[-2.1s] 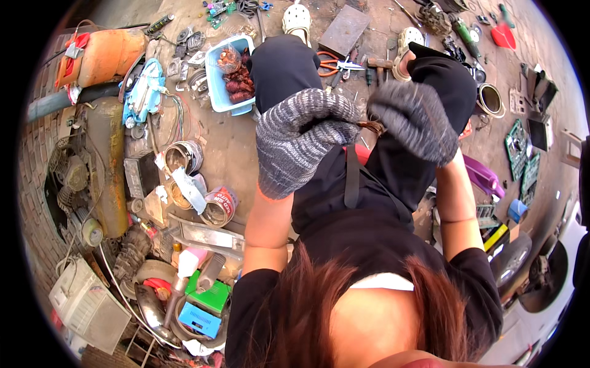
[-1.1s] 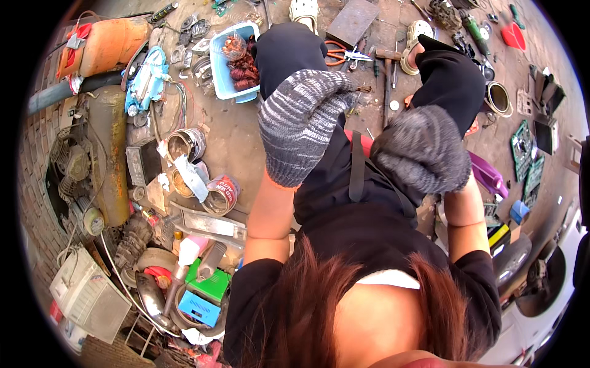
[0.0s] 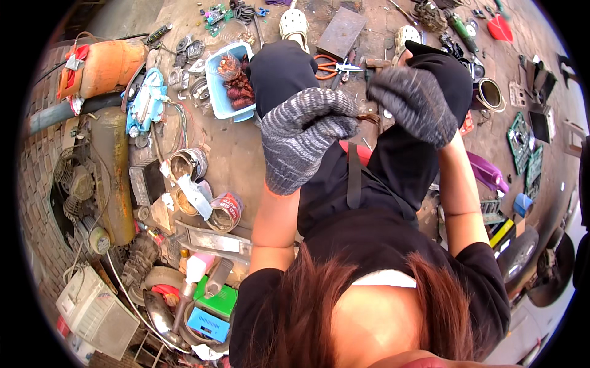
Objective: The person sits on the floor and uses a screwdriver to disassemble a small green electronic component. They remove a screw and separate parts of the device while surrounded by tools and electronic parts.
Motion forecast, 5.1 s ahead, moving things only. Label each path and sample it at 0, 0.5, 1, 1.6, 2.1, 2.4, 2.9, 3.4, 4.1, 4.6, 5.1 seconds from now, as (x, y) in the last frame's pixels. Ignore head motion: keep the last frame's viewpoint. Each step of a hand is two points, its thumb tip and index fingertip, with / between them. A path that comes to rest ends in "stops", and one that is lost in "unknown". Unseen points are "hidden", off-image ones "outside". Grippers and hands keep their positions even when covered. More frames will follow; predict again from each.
copper wire bundle: (366, 118) (358, 103) (353, 97) (377, 129) (382, 142) (365, 109) (365, 119) (349, 88) (354, 75) (350, 79) (354, 83)
left hand: (346, 120)/(345, 103) (340, 113)/(336, 95) (334, 106)/(333, 94) (347, 132)/(349, 118) (355, 150)/(353, 128) (341, 119)/(344, 106) (344, 125)/(344, 110) (329, 97)/(319, 81) (337, 86)/(330, 69) (335, 90)/(331, 74) (337, 97)/(332, 81)
right hand: (381, 109)/(373, 94) (371, 134)/(364, 122) (377, 152)/(368, 139) (397, 112)/(390, 94) (393, 108)/(386, 88) (390, 134)/(382, 118) (394, 106)/(387, 93) (366, 144)/(360, 134) (365, 113)/(359, 66) (371, 112)/(369, 99) (369, 116)/(365, 100)

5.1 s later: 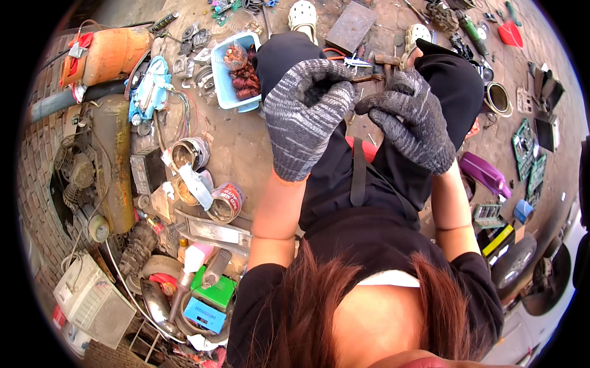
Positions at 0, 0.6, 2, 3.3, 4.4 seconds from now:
copper wire bundle: (366, 78) (366, 76) (363, 97) (368, 129) hidden
left hand: (348, 91)/(344, 75) (350, 87)/(345, 75) (345, 105)/(346, 91) (345, 129)/(347, 110) (341, 117)/(345, 107)
right hand: (379, 113)/(376, 96) (373, 133)/(365, 116) (372, 145)/(365, 126) (371, 116)/(364, 108) (386, 146)/(368, 125)

